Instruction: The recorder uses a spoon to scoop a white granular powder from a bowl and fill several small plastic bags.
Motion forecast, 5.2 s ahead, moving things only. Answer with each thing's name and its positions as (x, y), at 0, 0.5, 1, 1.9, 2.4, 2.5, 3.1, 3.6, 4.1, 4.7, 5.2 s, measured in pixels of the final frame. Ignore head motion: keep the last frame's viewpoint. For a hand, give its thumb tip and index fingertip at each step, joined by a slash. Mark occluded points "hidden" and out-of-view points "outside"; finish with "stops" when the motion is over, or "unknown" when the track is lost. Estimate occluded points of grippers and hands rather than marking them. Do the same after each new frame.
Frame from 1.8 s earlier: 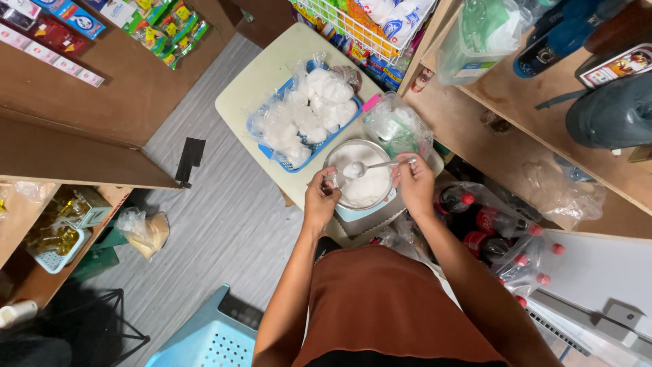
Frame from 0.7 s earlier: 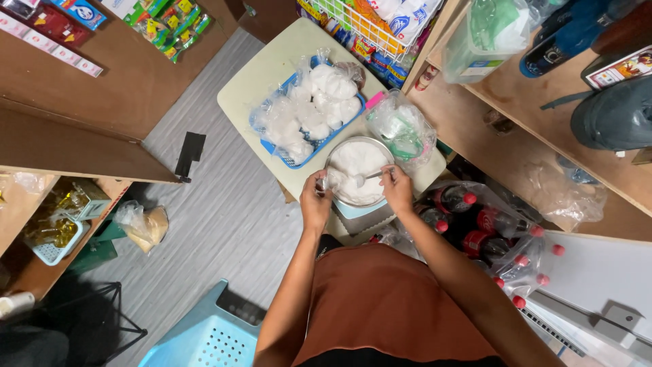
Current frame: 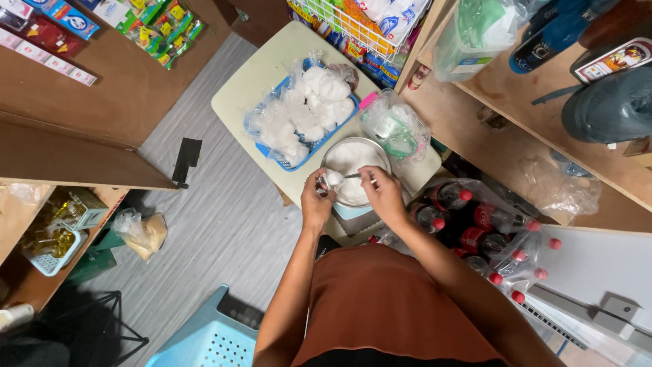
metal spoon: (352, 176) (372, 164) (357, 163) (344, 177) (374, 173) (374, 176) (369, 183) (376, 171) (352, 180) (378, 180) (374, 182)
small clear plastic bag with white powder: (332, 179) (331, 182) (329, 184) (333, 182) (331, 180) (332, 180) (332, 181) (332, 178) (334, 181) (334, 176) (342, 171)
left hand: (334, 194)/(326, 170) (332, 196)/(324, 172) (332, 198)/(322, 174) (338, 194)/(328, 171) (335, 192)/(326, 169) (335, 193)/(326, 170) (333, 192)/(325, 169) (336, 193)/(329, 169) (336, 193)/(329, 169) (337, 191)/(331, 166) (343, 185)/(336, 161)
right hand: (363, 176)/(361, 170) (390, 166)/(386, 161) (372, 160)/(368, 158) (352, 183)/(349, 176) (392, 176)/(389, 172) (391, 176)/(388, 172) (381, 178)/(377, 178) (399, 164)/(394, 163) (362, 186)/(357, 178) (387, 176)/(394, 166) (353, 168)/(352, 166)

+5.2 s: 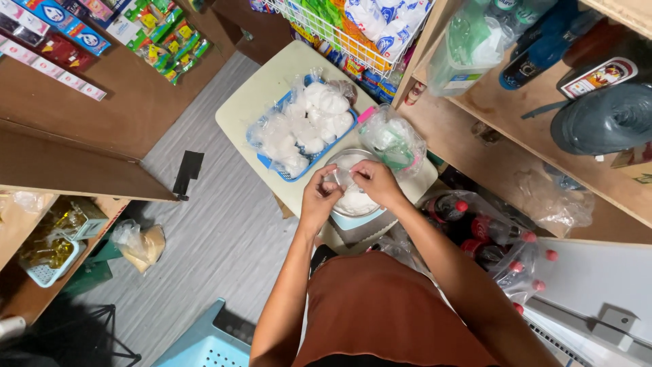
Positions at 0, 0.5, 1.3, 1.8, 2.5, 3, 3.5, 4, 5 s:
small clear plastic bag with white powder: (342, 178) (347, 175) (360, 162) (366, 180) (384, 182) (389, 184) (377, 172) (319, 147) (303, 144)
left hand: (343, 192)/(337, 168) (339, 176)/(336, 166) (340, 141)/(356, 138) (346, 144)/(360, 144) (321, 148)/(334, 137) (349, 162)/(350, 158) (358, 176)/(359, 152) (313, 142)/(320, 137) (298, 134)/(306, 139)
right hand: (352, 175)/(352, 174) (358, 168)/(359, 165) (382, 170)/(381, 144) (377, 178)/(367, 166) (395, 178)/(385, 164) (394, 178)/(385, 165) (387, 169)/(380, 153) (382, 178)/(376, 166) (388, 181)/(380, 171)

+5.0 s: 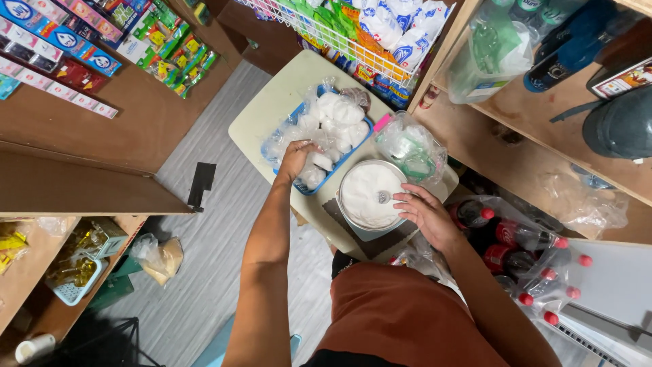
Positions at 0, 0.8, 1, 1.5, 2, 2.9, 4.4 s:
metal spoon: (390, 197) (390, 197) (390, 197) (399, 199) (407, 200) (397, 196) (397, 196)
left hand: (314, 148)/(322, 152) (313, 157)/(319, 160) (310, 156)/(317, 156) (379, 167)/(378, 164) (392, 147)/(392, 135) (396, 147)/(395, 144) (383, 185)/(374, 189)
right hand: (410, 197)/(401, 186) (407, 199)/(398, 190) (408, 199)/(400, 190) (420, 201)/(416, 196) (417, 208)/(414, 200) (434, 192)/(430, 185) (462, 189)/(465, 190)

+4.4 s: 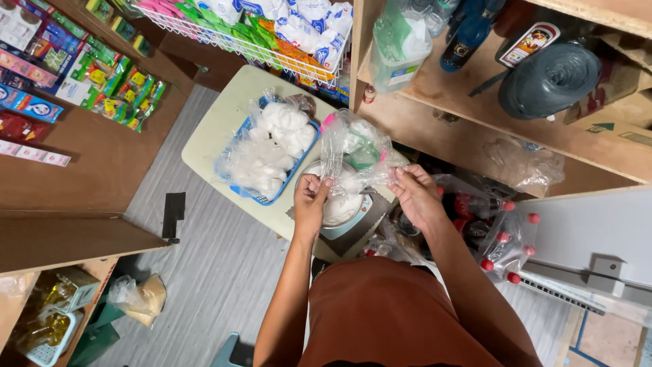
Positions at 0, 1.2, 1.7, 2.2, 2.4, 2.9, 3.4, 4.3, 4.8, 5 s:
empty small clear plastic bag: (367, 177) (382, 194) (334, 200) (313, 204) (306, 200) (303, 219) (307, 208) (308, 196) (305, 195) (302, 195)
left hand: (329, 181)/(321, 187) (349, 149)/(332, 128) (322, 206)/(323, 203) (310, 208)/(311, 209) (310, 214)/(311, 212) (296, 217)/(290, 209) (297, 210)/(290, 199) (304, 197)/(296, 196) (299, 201)/(295, 187) (291, 197)/(292, 195)
right hand: (401, 171)/(404, 171) (404, 183)/(402, 183) (347, 206)/(345, 201) (320, 219)/(324, 213) (312, 226)/(313, 215) (312, 226)/(312, 211) (320, 209)/(322, 202) (319, 195)/(321, 190) (313, 193)/(316, 188) (310, 195)/(313, 189)

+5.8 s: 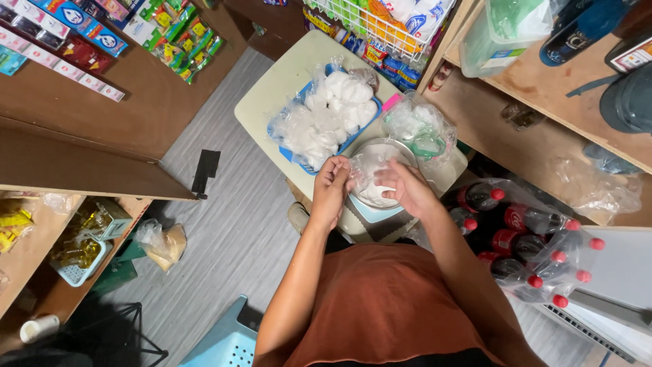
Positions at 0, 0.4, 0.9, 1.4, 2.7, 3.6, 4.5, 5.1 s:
left hand: (346, 164)/(350, 162) (332, 161)/(336, 159) (371, 174)/(363, 162) (349, 166)/(351, 163) (362, 173)/(359, 165) (360, 172)/(358, 167) (366, 181)/(361, 171) (371, 184)/(366, 169)
right hand: (392, 161)/(381, 166) (405, 158)/(408, 149) (377, 169)/(376, 166) (399, 166)/(393, 167) (369, 183)/(383, 164) (381, 170)/(373, 174) (382, 179)/(380, 174) (384, 179)/(382, 177)

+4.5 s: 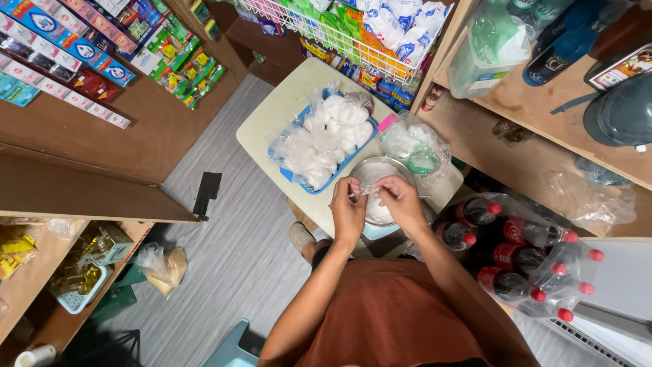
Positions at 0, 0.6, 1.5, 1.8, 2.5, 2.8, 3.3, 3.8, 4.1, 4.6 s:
right hand: (379, 191)/(377, 187) (381, 192)/(379, 190) (380, 195)/(381, 179) (381, 188)/(380, 184) (383, 188)/(384, 182) (383, 191)/(379, 179) (381, 191)/(379, 177) (374, 191)/(374, 174) (381, 188)/(381, 172) (372, 189)/(373, 182)

